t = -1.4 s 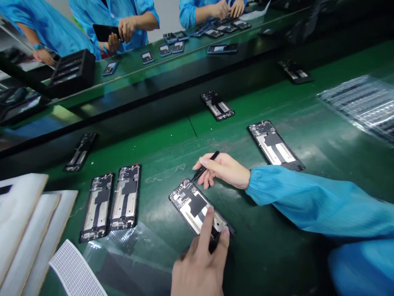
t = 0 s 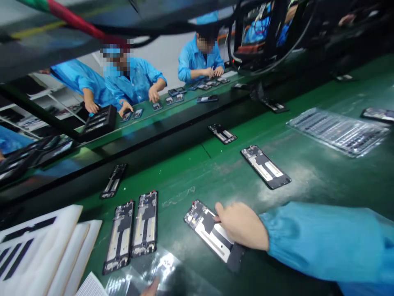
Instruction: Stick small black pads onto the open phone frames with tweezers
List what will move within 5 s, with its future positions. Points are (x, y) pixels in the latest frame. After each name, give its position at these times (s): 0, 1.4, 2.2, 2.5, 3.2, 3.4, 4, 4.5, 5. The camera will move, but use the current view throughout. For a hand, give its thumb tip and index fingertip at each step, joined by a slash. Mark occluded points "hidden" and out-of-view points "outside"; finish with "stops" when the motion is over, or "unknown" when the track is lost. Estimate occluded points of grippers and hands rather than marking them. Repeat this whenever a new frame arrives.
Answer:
black tweezers: hidden (175, 239) outside outside outside outside (161, 240) (160, 240) (139, 286)
open phone frame: (213, 234) (197, 258) (198, 241) stops
right hand: (215, 219)/(217, 213) (155, 236)/(176, 257) outside outside outside (93, 292)/outside (152, 242)/(160, 251) (151, 241)/(158, 252) (137, 281)/outside

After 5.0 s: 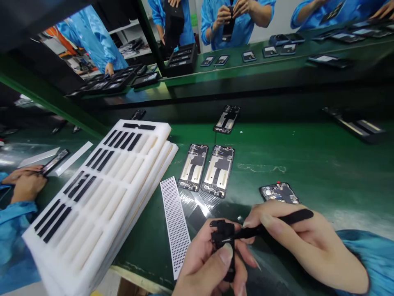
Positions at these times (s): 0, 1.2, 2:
black tweezers: (268, 225) hidden (197, 268)

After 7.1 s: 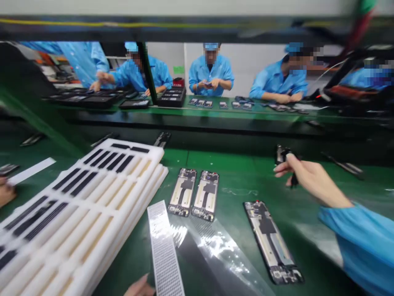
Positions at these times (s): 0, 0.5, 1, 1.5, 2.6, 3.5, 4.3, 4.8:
black tweezers: (292, 169) (198, 220) (200, 216) (207, 227) (234, 218) (231, 226) (249, 241) (250, 244)
stack of black plastic parts: hidden hidden (174, 270) (180, 261) hidden hidden (221, 266) (223, 265)
right hand: (280, 158)/(274, 172) (191, 220)/(193, 232) (194, 212)/(188, 231) (201, 221)/(194, 234) (227, 214)/(224, 226) (226, 225)/(221, 234) (246, 238)/(235, 245) (248, 242)/(237, 247)

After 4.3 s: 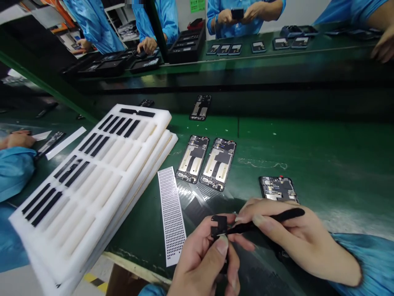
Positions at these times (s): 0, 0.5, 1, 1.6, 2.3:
black tweezers: (260, 223) (260, 227) (274, 211) (197, 251) (205, 243)
stack of black plastic parts: (220, 236) (221, 236) (211, 242) hidden hidden
left hand: (230, 237)/(240, 221) (232, 238)/(241, 221) (207, 238)/(216, 211) (151, 291)/(176, 263) (170, 281)/(187, 254)
right hand: (256, 218)/(238, 223) (257, 223)/(240, 226) (265, 194)/(250, 202) (194, 251)/(182, 254) (201, 245)/(190, 248)

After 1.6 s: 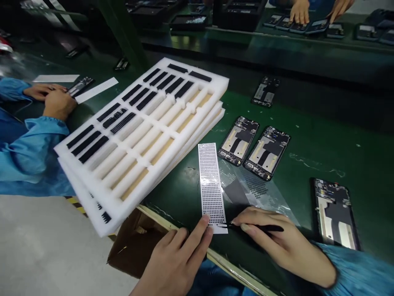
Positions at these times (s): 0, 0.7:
left hand: (187, 248)/(212, 231) (203, 244)/(220, 226)

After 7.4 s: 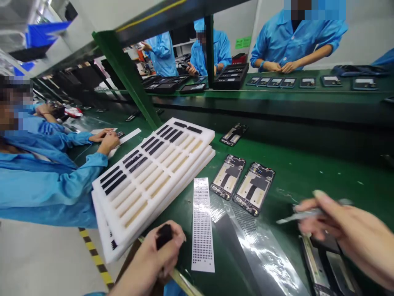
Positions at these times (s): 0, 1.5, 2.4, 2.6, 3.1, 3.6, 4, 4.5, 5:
black tweezers: (314, 213) (250, 226) (287, 225) (285, 231) (285, 232) (318, 254) (321, 262) (325, 265) (297, 232)
stack of black plastic parts: (164, 238) (205, 234) hidden hidden hidden (257, 252) (264, 260) (264, 263) (180, 263)
left hand: (184, 238)/(185, 246) (196, 213)/(218, 221) (233, 254)/(250, 235) (231, 247)/(248, 233) (231, 250)/(247, 236) (266, 257)/(274, 246) (276, 272)/(287, 259) (277, 272)/(287, 258) (195, 264)/(200, 245)
right hand: (292, 194)/(280, 210) (242, 219)/(232, 210) (283, 219)/(275, 228) (280, 225)/(271, 230) (276, 227)/(267, 230) (319, 251)/(300, 256) (319, 257)/(300, 262) (319, 260)/(297, 262) (292, 225)/(279, 237)

